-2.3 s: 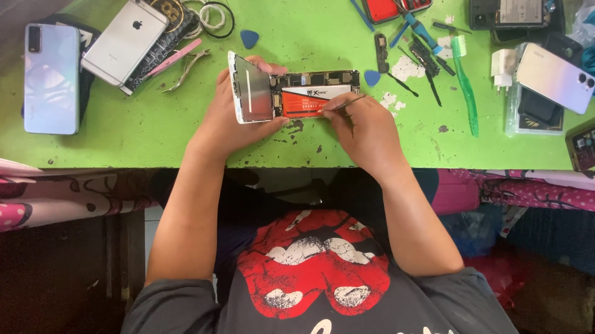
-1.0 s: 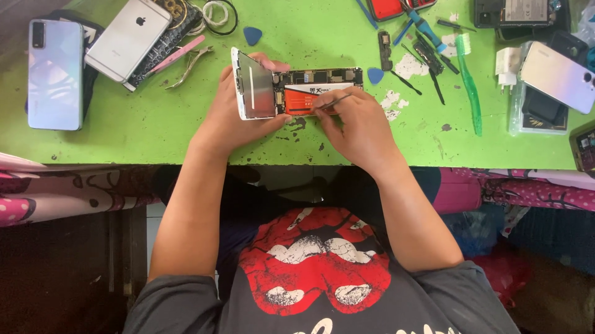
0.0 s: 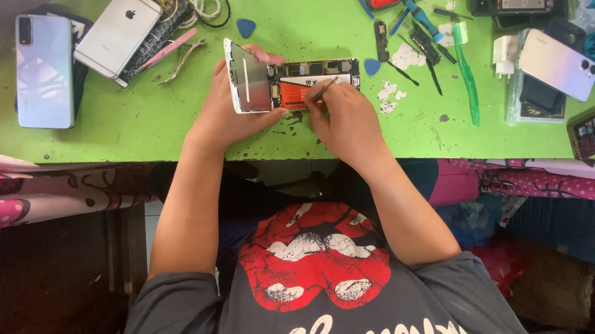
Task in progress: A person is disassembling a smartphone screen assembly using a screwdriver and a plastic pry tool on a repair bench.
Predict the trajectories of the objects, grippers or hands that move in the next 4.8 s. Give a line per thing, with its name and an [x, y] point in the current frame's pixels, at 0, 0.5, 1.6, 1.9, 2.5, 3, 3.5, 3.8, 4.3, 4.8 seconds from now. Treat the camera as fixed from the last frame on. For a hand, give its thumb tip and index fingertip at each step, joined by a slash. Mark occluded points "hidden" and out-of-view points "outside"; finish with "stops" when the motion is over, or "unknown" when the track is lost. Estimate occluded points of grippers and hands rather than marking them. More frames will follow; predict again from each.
thin metal pry tool: [322, 90] [322, 92] [308, 92] [301, 89] [376, 57] [361, 78] [383, 79] [367, 53] [356, 58] [320, 105]
right hand: [314, 104]/[313, 106] [314, 106]/[312, 105] [298, 105]/[300, 108] [290, 101]/[291, 102] [370, 77]/[357, 78] [365, 85]/[366, 79] [373, 77]/[376, 76] [375, 49]/[363, 55] [346, 60]/[343, 42] [311, 109]/[315, 89]

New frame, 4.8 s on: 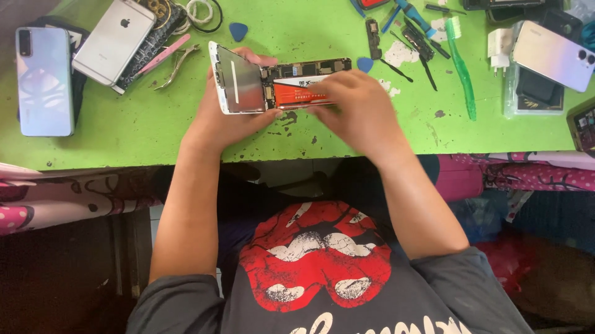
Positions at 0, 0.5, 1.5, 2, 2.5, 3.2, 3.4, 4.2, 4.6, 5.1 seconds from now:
thin metal pry tool: [314, 105] [321, 92] [337, 66] [334, 69] [335, 68] [335, 72] stops
left hand: [280, 110]/[270, 66] [278, 114]/[271, 66] [281, 110]/[267, 66] [283, 110]/[259, 65] [283, 110]/[260, 64] [282, 108]/[259, 65] [280, 108]/[257, 64] [279, 106]/[260, 68] stops
right hand: [306, 109]/[309, 90] [335, 85]/[331, 100] [325, 63]/[334, 65] [320, 66]/[334, 70] [325, 62]/[338, 70] [322, 67]/[333, 74] [324, 64]/[334, 69] [327, 63]/[337, 69] stops

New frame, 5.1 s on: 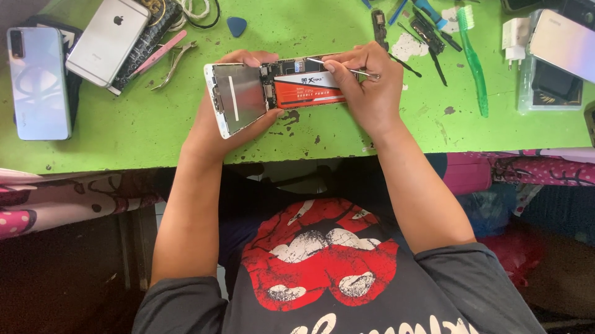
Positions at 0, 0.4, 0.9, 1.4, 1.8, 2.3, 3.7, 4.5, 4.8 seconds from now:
white and gold opened iPhone: [278, 86] [279, 86] [277, 87] [278, 85] [277, 85] [278, 84] [303, 81] [315, 84] [322, 89]
thin metal pry tool: [344, 69] [331, 80] [332, 77] [324, 87] [327, 81] [323, 84] hidden [370, 85] [370, 85]
left hand: [280, 108]/[258, 69] [279, 110]/[256, 69] [277, 108]/[255, 69] [279, 112]/[255, 66] [279, 112]/[256, 67] [280, 110]/[255, 65] [290, 117]/[278, 62] [286, 116]/[284, 47] [293, 111]/[299, 73]
right hand: [330, 61]/[341, 69] [313, 73]/[330, 85] [320, 71]/[335, 83] [309, 80]/[327, 90] [315, 76]/[333, 87] [307, 80]/[325, 88] [370, 81]/[361, 69] [349, 85]/[360, 63] [354, 82]/[365, 57]

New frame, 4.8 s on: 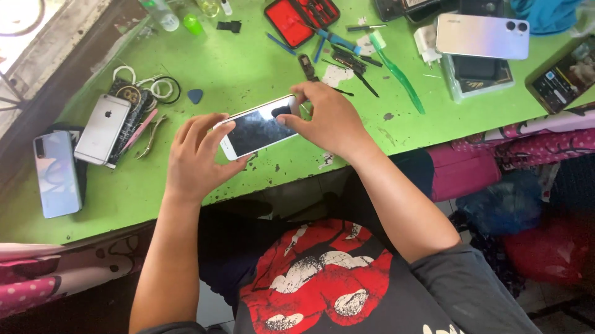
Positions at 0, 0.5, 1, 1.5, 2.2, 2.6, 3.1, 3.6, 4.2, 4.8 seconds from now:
white and gold opened iPhone: [261, 127] [262, 98] [243, 124] [234, 134] [234, 135] [238, 140] [248, 135] [246, 135] [244, 130] [240, 128]
small SIM ejector pin: [432, 76] [432, 76] [432, 76] hidden hidden [350, 89] [281, 107] [260, 116] [262, 130] [262, 126]
left hand: [247, 149]/[233, 120] [228, 121]/[180, 81] [258, 120]/[232, 100] [246, 135]/[216, 104] [246, 134]/[218, 105] [259, 140]/[214, 110] [273, 139]/[212, 111] [277, 136]/[207, 117] [276, 131]/[206, 113] [275, 129]/[204, 113]
right hand: [283, 115]/[293, 94] [294, 105]/[291, 90] [336, 123]/[336, 108] [427, 73]/[420, 69] [432, 79]/[435, 76] [353, 94]/[354, 88] [280, 120]/[283, 107] [264, 119]/[265, 113] [271, 128]/[276, 127] [271, 127]/[276, 129]

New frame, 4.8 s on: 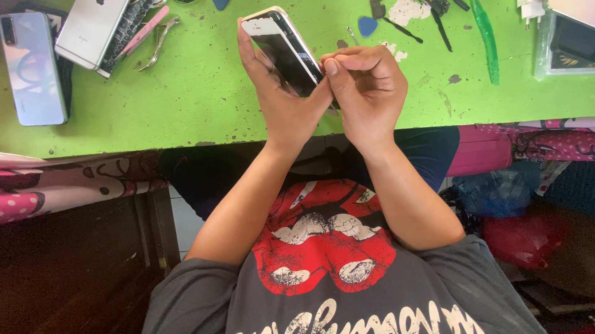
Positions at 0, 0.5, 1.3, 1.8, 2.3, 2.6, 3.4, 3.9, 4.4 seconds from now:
white and gold opened iPhone: [286, 58] [286, 54] [293, 50] [296, 45] [299, 47] [297, 48] [294, 49] [293, 51] [294, 74]
small SIM ejector pin: [324, 61] [328, 55] [350, 49] [343, 46] [391, 24] [391, 30] [380, 40] [379, 39] [384, 25]
left hand: [333, 68]/[242, 25] [331, 64]/[241, 25] [340, 59]/[244, 19] [340, 53]/[247, 18] [341, 58]/[248, 18] [340, 59]/[247, 18] [338, 60]/[245, 19] [335, 59]/[245, 21] [326, 92]/[295, 20]
right hand: [333, 65]/[342, 69] [333, 56]/[339, 63] [337, 52]/[337, 57] [341, 49]/[341, 60] [373, 32]/[373, 36] [370, 33]/[377, 35] [369, 45]/[376, 26] [367, 44]/[369, 27] [378, 30]/[386, 30]

